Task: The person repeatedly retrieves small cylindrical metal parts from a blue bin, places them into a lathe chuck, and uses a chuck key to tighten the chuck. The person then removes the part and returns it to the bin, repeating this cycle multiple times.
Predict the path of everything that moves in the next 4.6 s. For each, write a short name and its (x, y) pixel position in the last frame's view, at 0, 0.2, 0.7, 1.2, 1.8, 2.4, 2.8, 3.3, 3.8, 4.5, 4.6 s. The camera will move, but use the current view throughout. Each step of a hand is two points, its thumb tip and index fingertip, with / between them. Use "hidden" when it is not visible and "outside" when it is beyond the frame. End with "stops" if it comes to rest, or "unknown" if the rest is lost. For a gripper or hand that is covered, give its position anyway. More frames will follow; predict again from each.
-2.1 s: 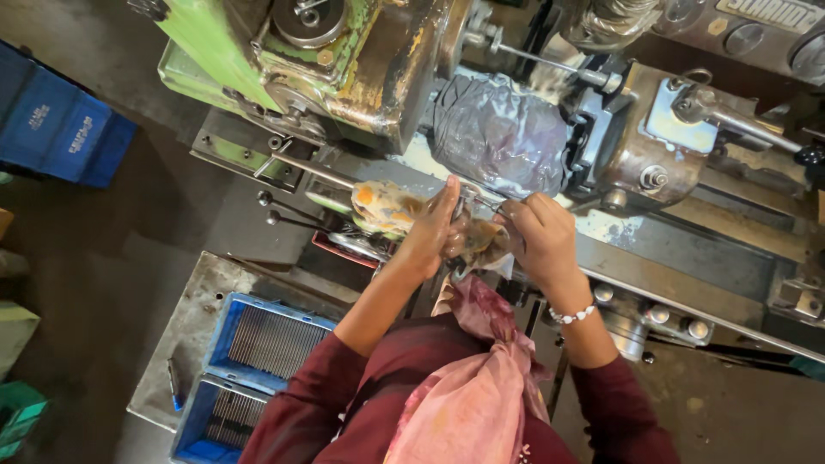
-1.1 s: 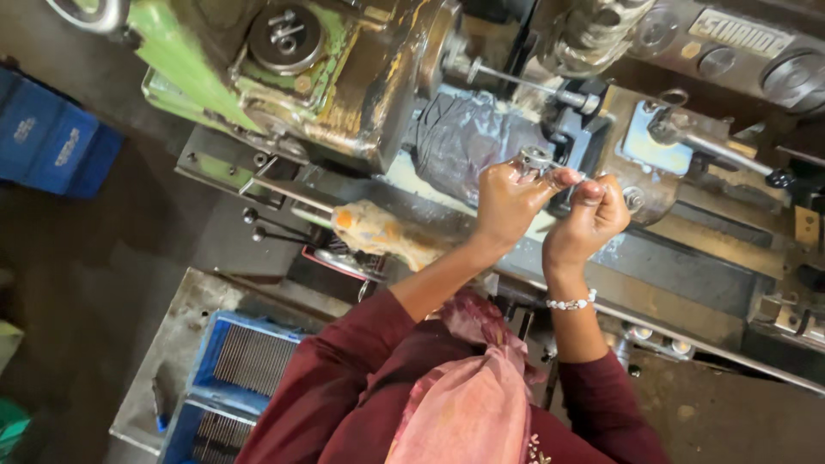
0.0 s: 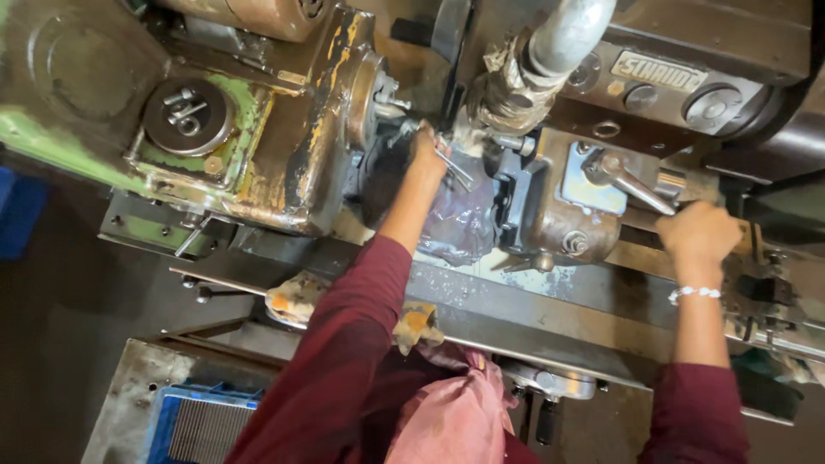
thin steel rod: (452, 166) (442, 162) (456, 137) (460, 130) (461, 135) (471, 129) (471, 135) (460, 129) (525, 223) stops
thin steel rod: hidden hidden hidden (444, 135) (457, 133) (451, 134) (450, 138) (453, 138) (461, 188) hidden hidden
steel lever with black knob: (642, 192) (653, 192) (658, 193) (655, 187) (657, 188) (662, 182) (669, 176) (679, 178) (770, 243) stops
small metal clamp ring: (412, 160) (413, 133) (415, 121) (411, 122) (417, 119) (417, 122) (416, 127) (415, 124) (471, 242) stops
small metal clamp ring: hidden hidden hidden hidden hidden hidden hidden hidden (418, 178) outside outside
left hand: (430, 122)/(430, 130) (421, 126)/(421, 121) (423, 123)/(422, 120) (417, 121)/(417, 118) (423, 116)/(423, 115) (418, 117)/(421, 117) (417, 122)/(422, 121) (417, 124)/(423, 122) (430, 128)/(441, 132) (252, 437)/(239, 444) (264, 452)/(256, 451)
right hand: (670, 224)/(689, 227) (685, 216)/(704, 219) (687, 212)/(710, 215) (683, 210)/(708, 212) (689, 215)/(705, 226) (695, 216)/(710, 222) (699, 196)/(723, 198) (723, 214)/(741, 205) outside (499, 405)/(501, 391) (457, 416)/(460, 409)

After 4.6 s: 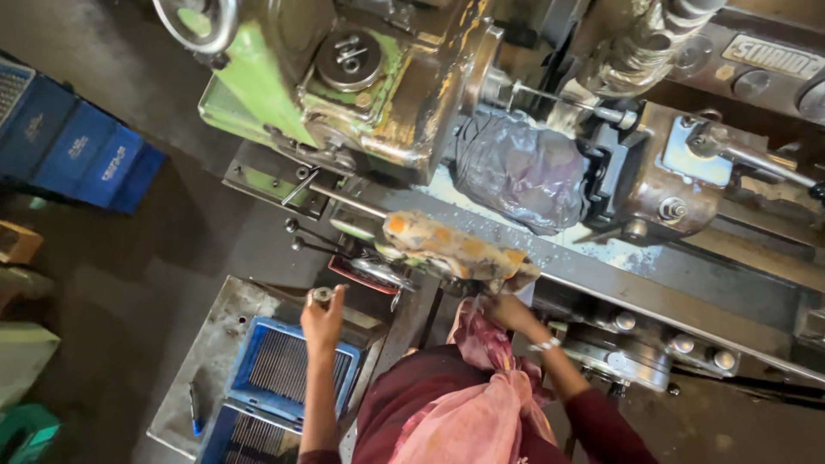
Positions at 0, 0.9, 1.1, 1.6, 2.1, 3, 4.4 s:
thin steel rod: hidden hidden hidden (354, 378) (303, 364) hidden hidden
small metal clamp ring: (321, 296) (352, 330) (328, 334) (345, 310) hidden hidden hidden
left hand: (339, 284)/(329, 292) (363, 319)/(357, 335) (339, 321)/(338, 333) (337, 317)/(351, 329) (315, 332)/(313, 330) (349, 377)/(352, 371) (268, 447)/(268, 441)
right hand: (486, 305)/(487, 304) (382, 312)/(385, 329) (350, 315)/(358, 332) (353, 322)/(350, 321) (545, 341)/(555, 343) (525, 348)/(524, 343) (495, 358)/(498, 353)

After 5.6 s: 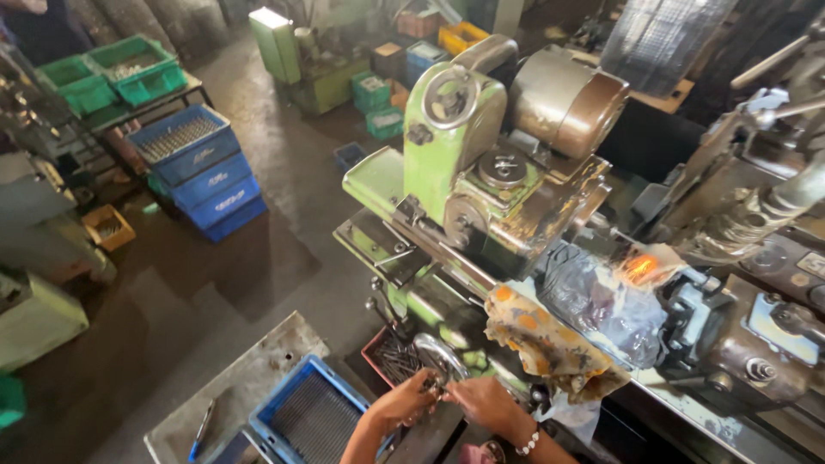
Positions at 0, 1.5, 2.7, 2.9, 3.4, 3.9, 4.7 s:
thin steel rod: hidden (445, 418) (598, 248) (622, 225) (600, 215) (621, 193) (603, 190)
steel lever with black knob: (809, 327) (809, 327) (809, 327) (809, 327) (809, 327) (758, 285) (759, 290)
small metal clamp ring: (436, 385) (441, 359) (566, 242) (592, 215) hidden hidden (579, 170)
left hand: (437, 391)/(440, 381) (452, 351)/(460, 358) (589, 241)/(582, 254) (612, 225)/(607, 230) (638, 181)/(626, 194) (609, 164)/(606, 166) (587, 175)/(584, 175)
right hand: (449, 401)/(452, 389) (482, 371)/(484, 369) (598, 240)/(615, 258) (632, 211)/(639, 236) (751, 229)/(749, 245) (786, 288)/(805, 293) (793, 286)/(810, 293)

